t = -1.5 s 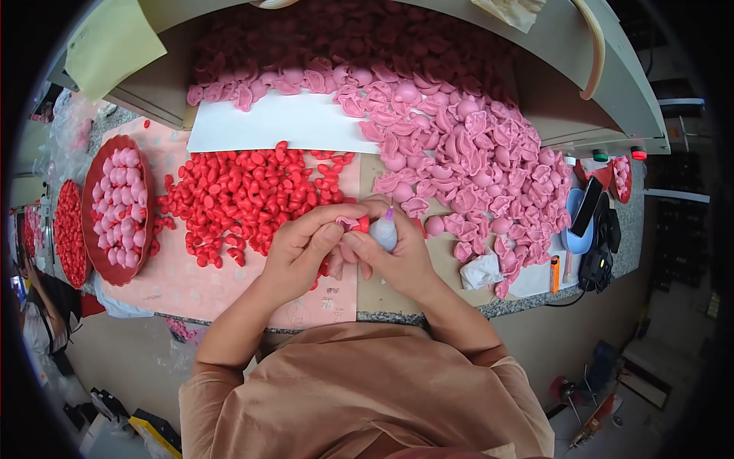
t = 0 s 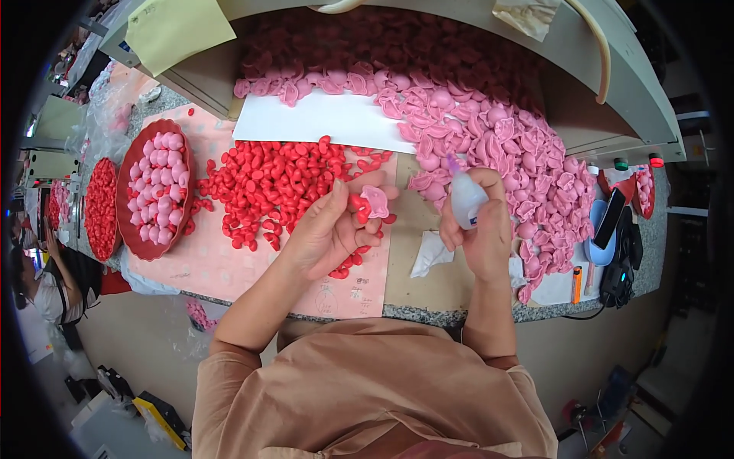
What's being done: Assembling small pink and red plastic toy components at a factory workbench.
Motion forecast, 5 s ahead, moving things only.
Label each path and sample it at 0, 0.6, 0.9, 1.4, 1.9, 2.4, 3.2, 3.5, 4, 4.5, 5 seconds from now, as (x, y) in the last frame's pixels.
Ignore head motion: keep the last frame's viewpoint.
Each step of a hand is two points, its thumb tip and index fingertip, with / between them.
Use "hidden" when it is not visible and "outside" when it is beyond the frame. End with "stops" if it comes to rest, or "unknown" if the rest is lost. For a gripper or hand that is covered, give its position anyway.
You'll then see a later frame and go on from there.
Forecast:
small glue bottle with purple nozzle: (466, 197) (464, 211) (456, 212) (452, 213) (451, 214) (451, 214) (449, 222) (452, 221) (455, 220) stops
pink toy shell with red feet: (370, 203) (382, 215) (383, 215) (382, 216) (380, 215) (381, 216) (381, 209) (384, 205) (386, 200) stops
left hand: (336, 183)/(376, 171) (353, 188)/(392, 190) (357, 192)/(396, 194) (355, 190)/(394, 192) (354, 188)/(395, 193) (352, 188)/(392, 194) (354, 192)/(388, 187) (362, 202)/(385, 181) (379, 216)/(386, 179) (378, 214)/(383, 176) unknown
right hand: (489, 201)/(463, 191) (462, 217)/(473, 196) (452, 219)/(464, 198) (441, 219)/(458, 199) (435, 226)/(457, 199) (433, 226)/(457, 200) (422, 240)/(453, 205) (423, 239)/(457, 202) (425, 238)/(463, 202) (439, 235)/(467, 199) (440, 234)/(466, 198)

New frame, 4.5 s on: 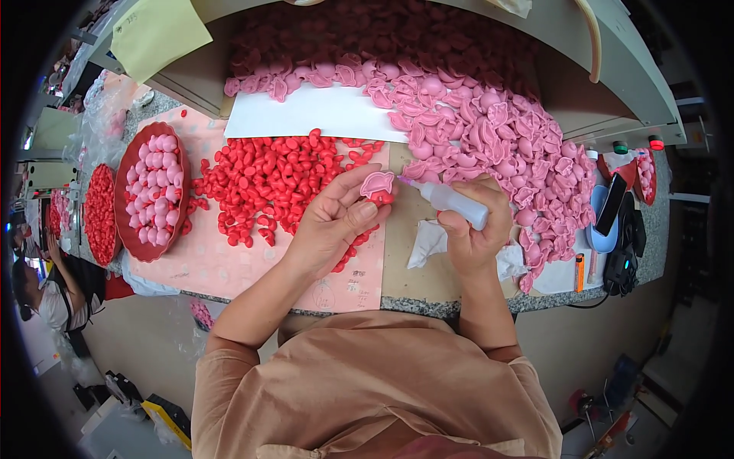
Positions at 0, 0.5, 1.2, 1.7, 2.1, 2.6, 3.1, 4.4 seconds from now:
small glue bottle with purple nozzle: (452, 203) (451, 203) (447, 206) (445, 208) (455, 204) (444, 209) (527, 194) (470, 236)
pink toy shell with red feet: (377, 187) (375, 186) (373, 184) (371, 184) (372, 181) (370, 183) (368, 186) (388, 211)
right hand: (432, 222)/(460, 185) (433, 221)/(460, 184) (425, 226)/(454, 189) (416, 228)/(452, 192) (434, 214)/(462, 188) (420, 222)/(450, 193) (516, 198)/(525, 192) (459, 222)/(441, 202)

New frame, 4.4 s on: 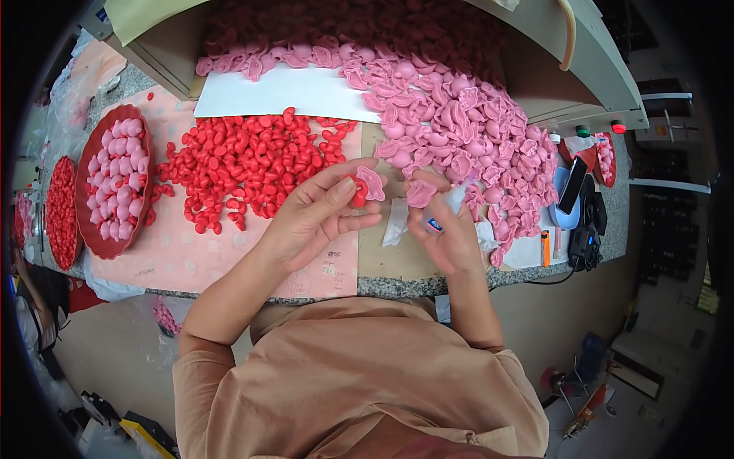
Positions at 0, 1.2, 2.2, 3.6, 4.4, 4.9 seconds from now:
small glue bottle with purple nozzle: (445, 210) (436, 211) (409, 210) (397, 185) stops
pink toy shell with red feet: (366, 186) (347, 171) (360, 184) (341, 183) stops
pink toy half shell: (420, 193) (400, 187) (369, 179) (344, 178) stops
left hand: (343, 179)/(367, 161) (323, 163)/(347, 143) (346, 180)/(362, 157) (317, 196)/(325, 162) (321, 185)/(327, 158) (321, 184)/(327, 159)
right hand: (434, 196)/(415, 179) (399, 207)/(402, 178) (375, 202)/(372, 171) (355, 197)/(356, 167) (360, 189)/(365, 170) (360, 188)/(366, 172)

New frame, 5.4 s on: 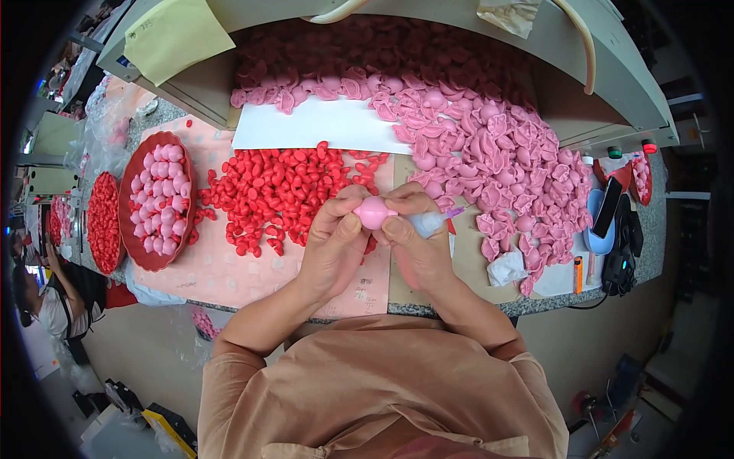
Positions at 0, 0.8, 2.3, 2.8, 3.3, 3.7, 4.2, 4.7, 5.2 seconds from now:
small glue bottle with purple nozzle: (425, 224) (423, 227) (418, 223) (432, 203) (426, 198) (426, 200) stops
pink toy shell with red feet: (370, 216) (372, 217) (380, 205) (377, 193) (378, 199) (379, 202) stops
pink toy half shell: (374, 211) (376, 213) (371, 206) (370, 195) (373, 195) stops
left hand: (350, 222)/(357, 200) (373, 234)/(366, 200) (366, 218)/(363, 191) (354, 196)/(361, 173) (361, 200)/(370, 175) (366, 206)/(372, 180) (366, 206)/(370, 180) (368, 207)/(378, 184) (367, 214)/(375, 187)
right hand: (388, 225)/(393, 210) (379, 231)/(385, 203) (377, 226)/(384, 192) (400, 197)/(387, 183) (395, 199)/(386, 186) (393, 206)/(386, 192) stops

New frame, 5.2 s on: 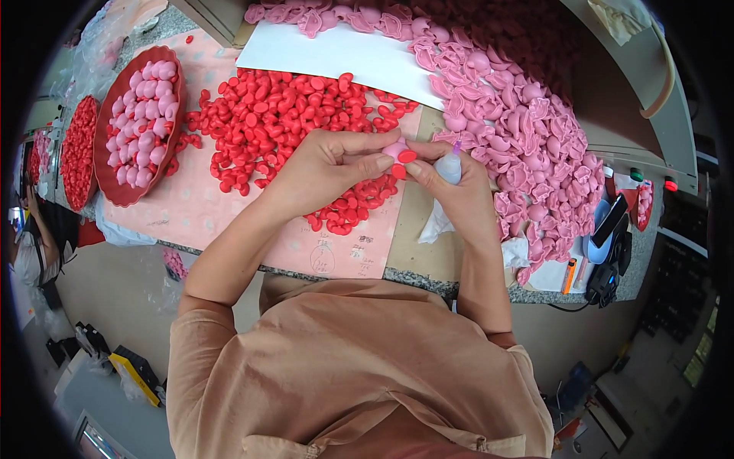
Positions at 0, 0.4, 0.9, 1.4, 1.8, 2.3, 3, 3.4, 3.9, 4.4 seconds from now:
small glue bottle with purple nozzle: (448, 168) (448, 168) (448, 171) (448, 170) (450, 166) (449, 179) (442, 185) (446, 180) (442, 182) (439, 182)
left hand: (384, 163)/(397, 135) (385, 161)/(397, 133) (386, 161)/(398, 132) (384, 162)/(398, 134) (388, 155)/(399, 128) (384, 152)/(400, 125) (385, 155)/(397, 133) (386, 147)/(397, 131) stops

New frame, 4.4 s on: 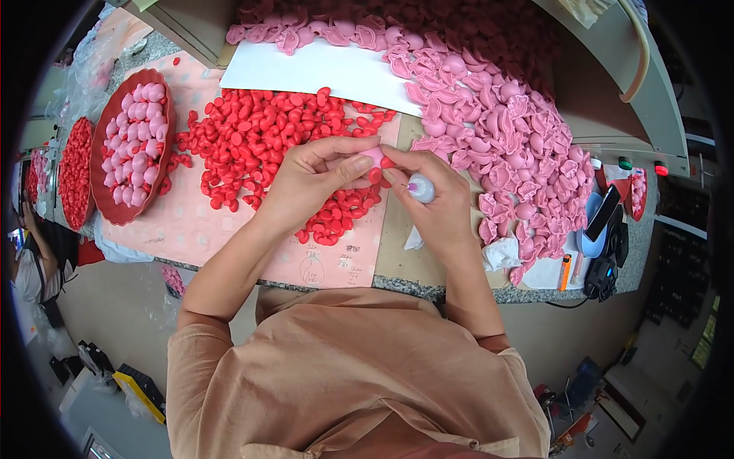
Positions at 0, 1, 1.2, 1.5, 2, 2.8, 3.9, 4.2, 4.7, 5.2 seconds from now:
small glue bottle with purple nozzle: (420, 188) (426, 170) (425, 172) (425, 172) (430, 172) (430, 173) (432, 175) (422, 185) (429, 175) (429, 160)
pink toy shell with red feet: (376, 163) (379, 160) (379, 164) (379, 166) (383, 166) (384, 166) (383, 141) (387, 150) (384, 146) (385, 141)
pink toy half shell: (372, 157) (374, 154) (375, 158) (375, 159) (378, 159) (380, 159) (380, 153) (391, 161) (385, 155) (379, 147)
left hand: (364, 160)/(373, 141) (362, 159)/(375, 144) (365, 165)/(375, 153) (366, 165)/(373, 155) (367, 165)/(377, 153) (370, 166)/(378, 156) (365, 144)/(380, 129) (372, 153)/(382, 137) (367, 148)/(379, 136) (373, 154)/(383, 126)
right hand: (389, 176)/(391, 151) (394, 169)/(388, 144) (393, 173)/(386, 152) (393, 175)/(385, 157) (395, 174)/(388, 154) (396, 171)/(391, 152) (391, 168)/(395, 136) (386, 174)/(398, 134) (393, 169)/(394, 136) (399, 157)/(391, 138)

